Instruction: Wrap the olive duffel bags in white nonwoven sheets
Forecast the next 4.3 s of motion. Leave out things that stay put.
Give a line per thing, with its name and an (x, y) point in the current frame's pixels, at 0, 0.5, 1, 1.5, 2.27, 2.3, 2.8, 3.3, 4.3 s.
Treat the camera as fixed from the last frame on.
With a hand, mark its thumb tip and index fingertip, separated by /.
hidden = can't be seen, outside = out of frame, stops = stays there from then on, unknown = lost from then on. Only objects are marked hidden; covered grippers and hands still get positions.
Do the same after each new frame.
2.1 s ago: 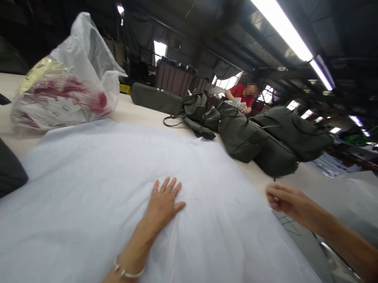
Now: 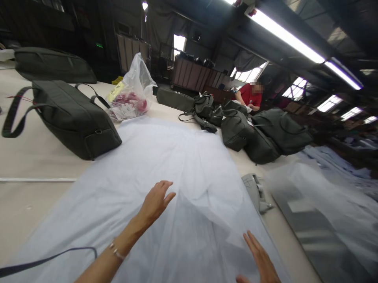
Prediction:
white nonwoven sheet: (168, 200) (166, 249) (161, 272) (164, 251) (164, 262) (164, 260) (164, 243) (164, 242) (170, 277)
left hand: (173, 194)/(174, 184) outside outside outside/(173, 264) outside outside outside outside outside
right hand: (242, 267)/(247, 238) (249, 250)/(243, 241) outside outside outside outside outside outside outside

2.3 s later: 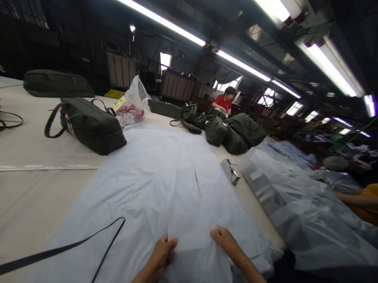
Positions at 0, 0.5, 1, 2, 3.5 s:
left hand: (180, 238)/(181, 236) (172, 255)/(174, 235) (161, 254)/(165, 235) (176, 253)/(177, 231) (173, 235)/(170, 212)
right hand: (211, 235)/(211, 240) (180, 238)/(175, 222) (176, 251)/(175, 235) (177, 254)/(175, 248) (181, 221)/(183, 205)

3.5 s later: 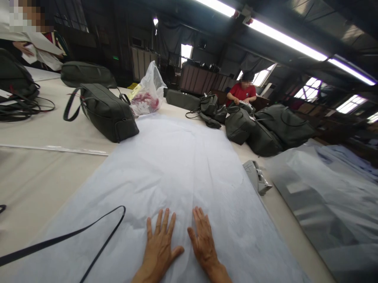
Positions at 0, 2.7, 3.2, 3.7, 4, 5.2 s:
strip of clear tape: hidden hidden (265, 187) (261, 195) (201, 196) (201, 180)
left hand: (176, 243)/(175, 215) (190, 214)/(187, 205) (190, 203)/(190, 202) (192, 209)/(195, 203) (192, 212)/(196, 204) (203, 231)/(196, 205)

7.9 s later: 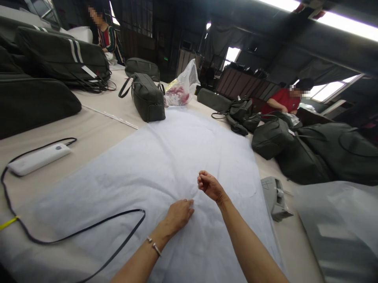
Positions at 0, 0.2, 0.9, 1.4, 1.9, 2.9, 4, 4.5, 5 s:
strip of clear tape: (196, 193) (198, 181) (199, 189) (198, 192) (208, 196) (210, 202) hidden hidden hidden
strip of clear tape: hidden hidden hidden hidden hidden hidden hidden (292, 217) (267, 213)
left hand: (191, 211)/(193, 203) (189, 199)/(191, 197) (198, 190)/(199, 195) (193, 188)/(195, 194) (205, 200)/(209, 197) (200, 203)/(204, 203) (183, 213)/(187, 201) (185, 215)/(188, 200) (189, 216)/(189, 200)
right hand: (200, 176)/(201, 175) (201, 179)/(201, 177) (203, 188)/(204, 187) (206, 194)/(204, 190) (212, 196)/(209, 194) (218, 204)/(215, 200) unknown

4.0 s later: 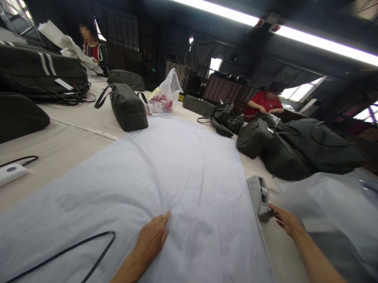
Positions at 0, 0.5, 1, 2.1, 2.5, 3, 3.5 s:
strip of clear tape: hidden (278, 216) (253, 216) hidden hidden hidden hidden
left hand: (162, 229)/(169, 214) (165, 231)/(169, 213) (170, 232)/(170, 212) (172, 233)/(171, 213) (167, 224)/(168, 209) (149, 190)/(149, 177) (132, 205)/(137, 189)

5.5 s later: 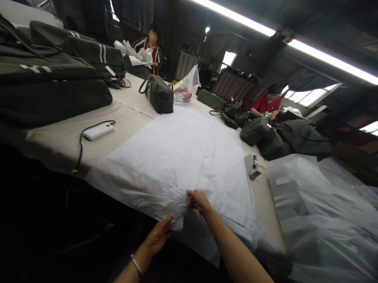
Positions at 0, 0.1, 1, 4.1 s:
white nonwoven sheet: (186, 169) (185, 166) (186, 168) (196, 173)
left hand: (172, 216)/(176, 216) (176, 223)/(179, 216) (174, 222)/(174, 214) (178, 226)/(175, 226)

